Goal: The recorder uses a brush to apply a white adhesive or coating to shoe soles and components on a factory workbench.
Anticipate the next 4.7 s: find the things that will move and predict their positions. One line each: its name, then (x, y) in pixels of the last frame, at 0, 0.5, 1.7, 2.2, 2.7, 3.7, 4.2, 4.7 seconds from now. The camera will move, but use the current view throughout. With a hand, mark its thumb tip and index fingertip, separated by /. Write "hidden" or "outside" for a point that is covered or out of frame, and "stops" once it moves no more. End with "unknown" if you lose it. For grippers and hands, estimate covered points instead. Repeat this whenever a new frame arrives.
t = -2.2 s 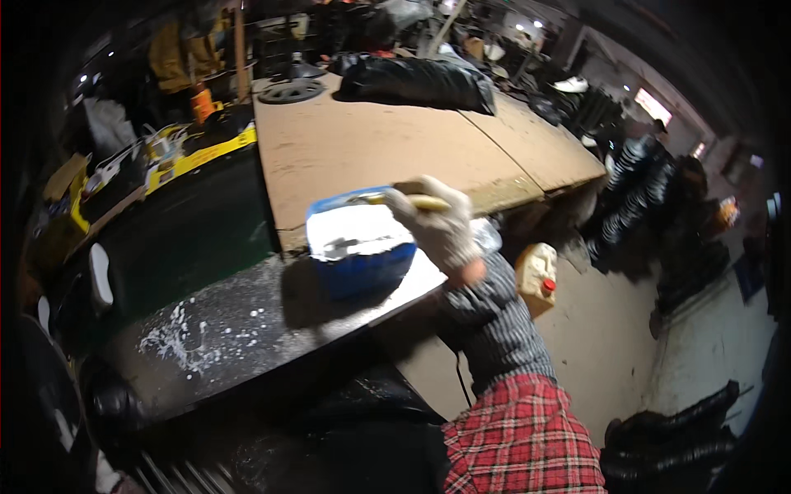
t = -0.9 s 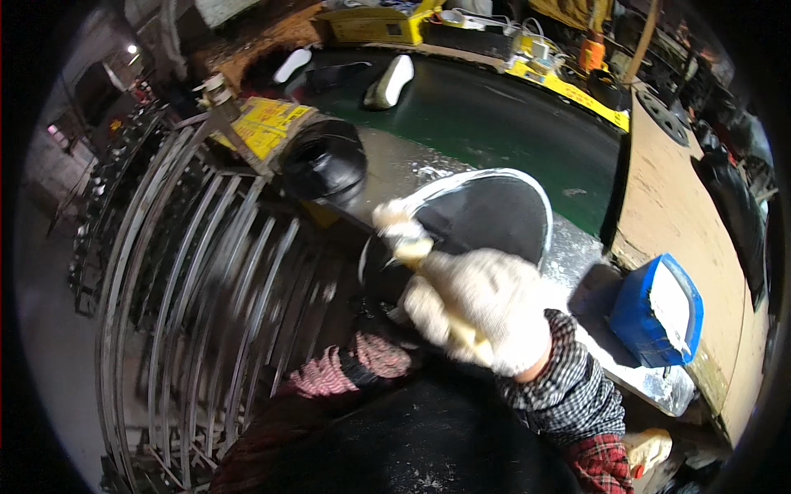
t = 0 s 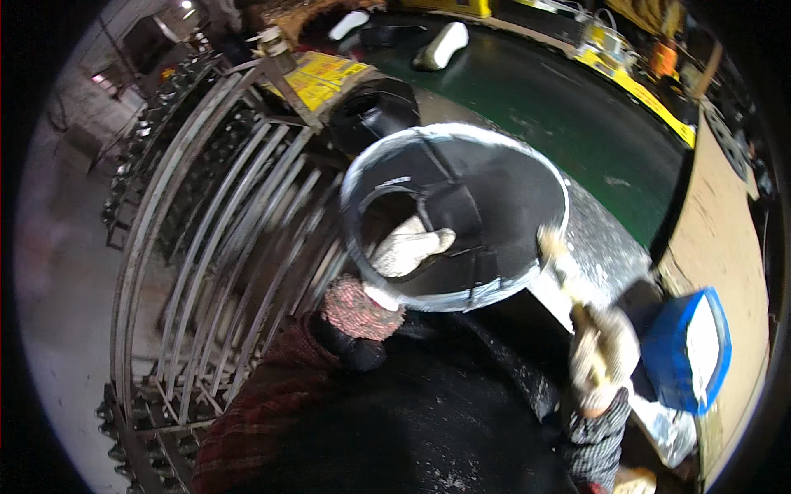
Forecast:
yellow-handled glue brush: (572, 284) (601, 315) (536, 277) (511, 187) (476, 164) (459, 170) (685, 363) (718, 402)
black leather shoe upper: (455, 216) (428, 44) stops
shoe last with white insole: hidden hidden hidden hidden hidden (338, 320) (421, 232) (463, 262)
left hand: (454, 209)/(464, 198) (470, 131)/(476, 125) (246, 281)/(235, 293) (227, 245)/(216, 253) (336, 366)/(334, 376) (335, 340)/(351, 340) (370, 278)/(425, 257) (425, 272)/(462, 303)
right hand: (605, 327)/(604, 317) (617, 339)/(616, 329) (553, 303)/(558, 280) (507, 220)/(517, 201) (472, 201)/(472, 183) (454, 202)/(449, 189) (698, 383)/(706, 371) (729, 405)/(725, 404)

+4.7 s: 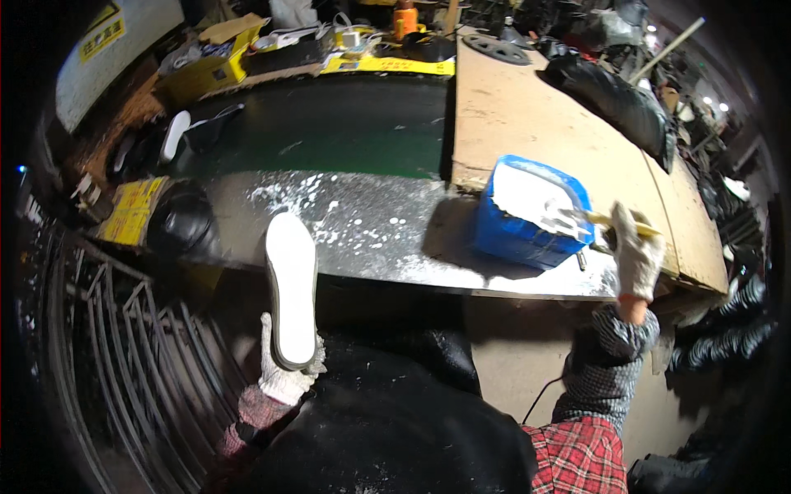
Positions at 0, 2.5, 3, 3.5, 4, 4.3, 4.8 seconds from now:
yellow-handled glue brush: (599, 220) (277, 272) (372, 276) (599, 199) (579, 238) (572, 252) (569, 247)
shoe last with white insole: (292, 290) (246, 245) (242, 114) stops
black leather shoe upper: (182, 219) (182, 219) (184, 223) (227, 215) (308, 203) (324, 214) (309, 217)
left hand: (265, 315)/(308, 320) (238, 262)/(261, 256) (161, 226)/(157, 215) (157, 189)/(159, 179) (308, 248)/(306, 223) (316, 257)/(316, 240) (304, 259)/(301, 243)
right hand: (613, 211)/(610, 215) (305, 284)/(278, 277) (364, 290)/(356, 270) (589, 194)/(600, 187) (576, 230)/(584, 238) (569, 257)/(579, 248) (566, 256)/(576, 247)

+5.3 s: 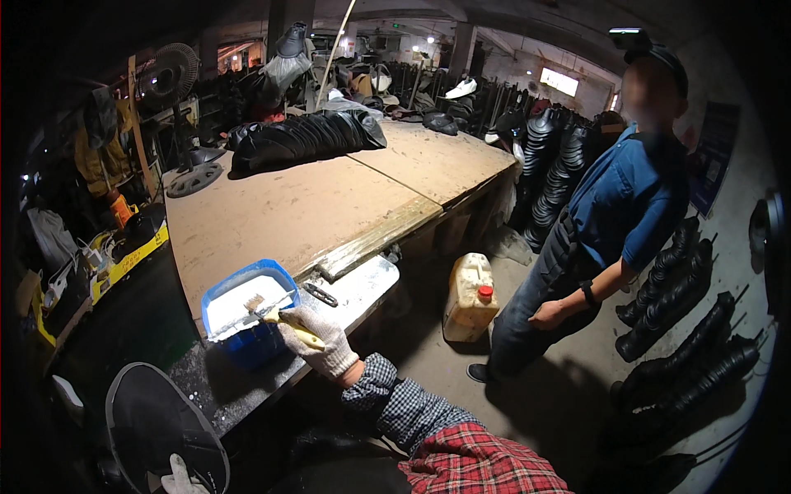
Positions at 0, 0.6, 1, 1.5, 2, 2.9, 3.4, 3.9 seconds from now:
yellow-handled glue brush: (281, 320) (283, 306) (302, 327) (284, 310) (276, 325) (288, 328) (288, 328) (214, 336)
black leather shoe upper: (164, 432) (164, 430) (167, 421) (169, 430) (177, 441) (175, 430) (179, 426) (153, 460)
left hand: (188, 460)/(172, 452) (185, 460)/(169, 453) (170, 441)/(152, 433) (172, 451)/(186, 469) (183, 455)/(196, 471) (186, 452)/(192, 467) (188, 448)/(190, 457) (168, 470)/(179, 481)
right hand: (285, 331)/(286, 316) (278, 306)/(285, 301) (290, 324)/(296, 321) (283, 317)/(285, 298) (282, 326)/(280, 314) (287, 334)/(288, 317) (287, 334)/(288, 316) (228, 339)/(218, 323)

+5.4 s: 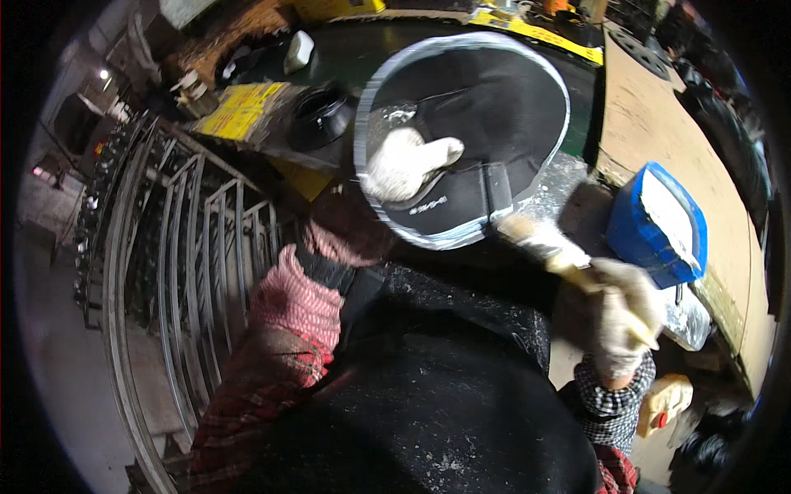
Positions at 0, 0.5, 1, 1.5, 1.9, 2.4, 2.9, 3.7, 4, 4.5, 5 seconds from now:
yellow-handled glue brush: (575, 274) (527, 264) (557, 229) (434, 134) (432, 130) (466, 116) (480, 111) (707, 263) (492, 199) (486, 121) (452, 256)
black leather shoe upper: (461, 140) (419, 153) (314, 44) stops
shoe last with white insole: hidden hidden hidden hidden hidden hidden (283, 235) (396, 220) (413, 213) (426, 216) (417, 208)
left hand: (456, 151)/(460, 163) (410, 171)/(417, 156) (391, 80)/(398, 61) (333, 345)/(335, 343) (346, 348)/(342, 350) (327, 332)/(333, 330) (283, 281)/(312, 255) (366, 249)/(402, 268) (367, 233)/(418, 244) (374, 241)/(423, 261) (370, 232)/(403, 230)
right hand: (611, 277)/(606, 253) (550, 291)/(544, 276) (577, 241)/(578, 233) (436, 167)/(439, 150) (432, 167)/(441, 159) (470, 159)/(473, 147) (488, 144)/(509, 118) (725, 264)/(718, 262) (527, 185)/(521, 179) (491, 120)/(488, 128) (469, 255)/(467, 241)

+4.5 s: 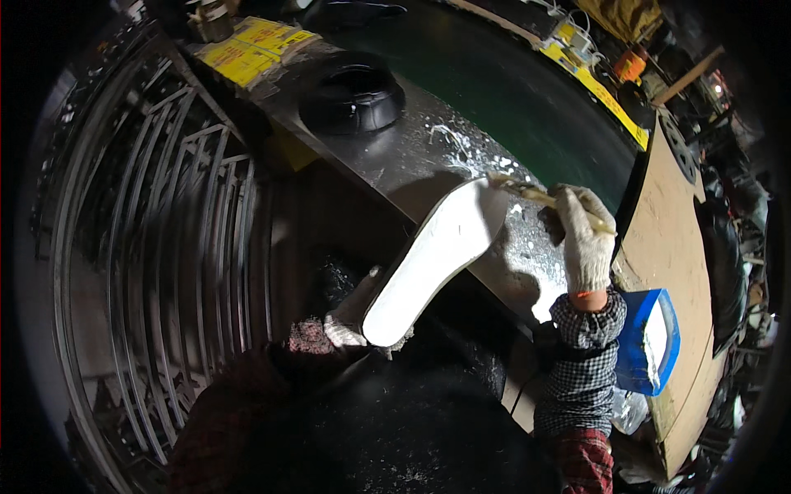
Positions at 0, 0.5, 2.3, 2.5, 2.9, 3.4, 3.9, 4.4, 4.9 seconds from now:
yellow-handled glue brush: (550, 201) (474, 348) (689, 341) (670, 368) (648, 386) (613, 284) (448, 366) (618, 266) (548, 294)
shoe last with white insole: (435, 259) (437, 236) (380, 7) stops
black leather shoe upper: (351, 98) (351, 98) (270, 35) (395, 79) (447, 230) (433, 234) (499, 192) (406, 190) (408, 15)
left hand: (366, 264)/(417, 306) (371, 264)/(406, 267) (270, 70)/(281, 44) (428, 110)/(428, 121) (467, 259)/(478, 246) (456, 243)/(446, 262) (480, 256)/(484, 248) (455, 219)/(467, 188) (486, 123)/(476, 123)
right hand: (556, 204)/(547, 207) (495, 357)/(492, 334) (685, 370)/(693, 357) (678, 368)/(678, 367) (657, 399)/(655, 388) (635, 286)/(614, 279) (456, 395)/(468, 360) (628, 289)/(623, 273) (567, 319)/(566, 305)

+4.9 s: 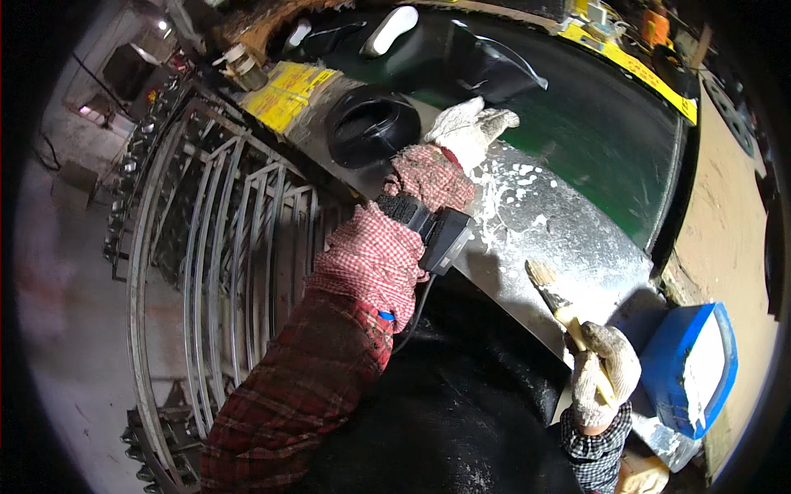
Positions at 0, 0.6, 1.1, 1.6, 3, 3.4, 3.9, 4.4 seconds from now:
yellow-handled glue brush: (569, 319) (519, 200) (618, 176) (597, 175) (700, 431) (568, 263) (460, 357) (453, 381)
left hand: (500, 133)/(494, 133) (354, 363)/(349, 362) (361, 371)/(359, 377) (347, 372)/(350, 376) (401, 291)/(450, 326) (403, 294)/(448, 315) (416, 281)/(456, 309) (404, 289)/(447, 298)
right hand: (586, 349)/(591, 331) (493, 236)/(508, 221) (608, 222)/(624, 208) (587, 232)/(604, 212) (716, 451)/(711, 435) (574, 278)/(571, 269) (487, 336)/(488, 328) (492, 389)/(490, 368)

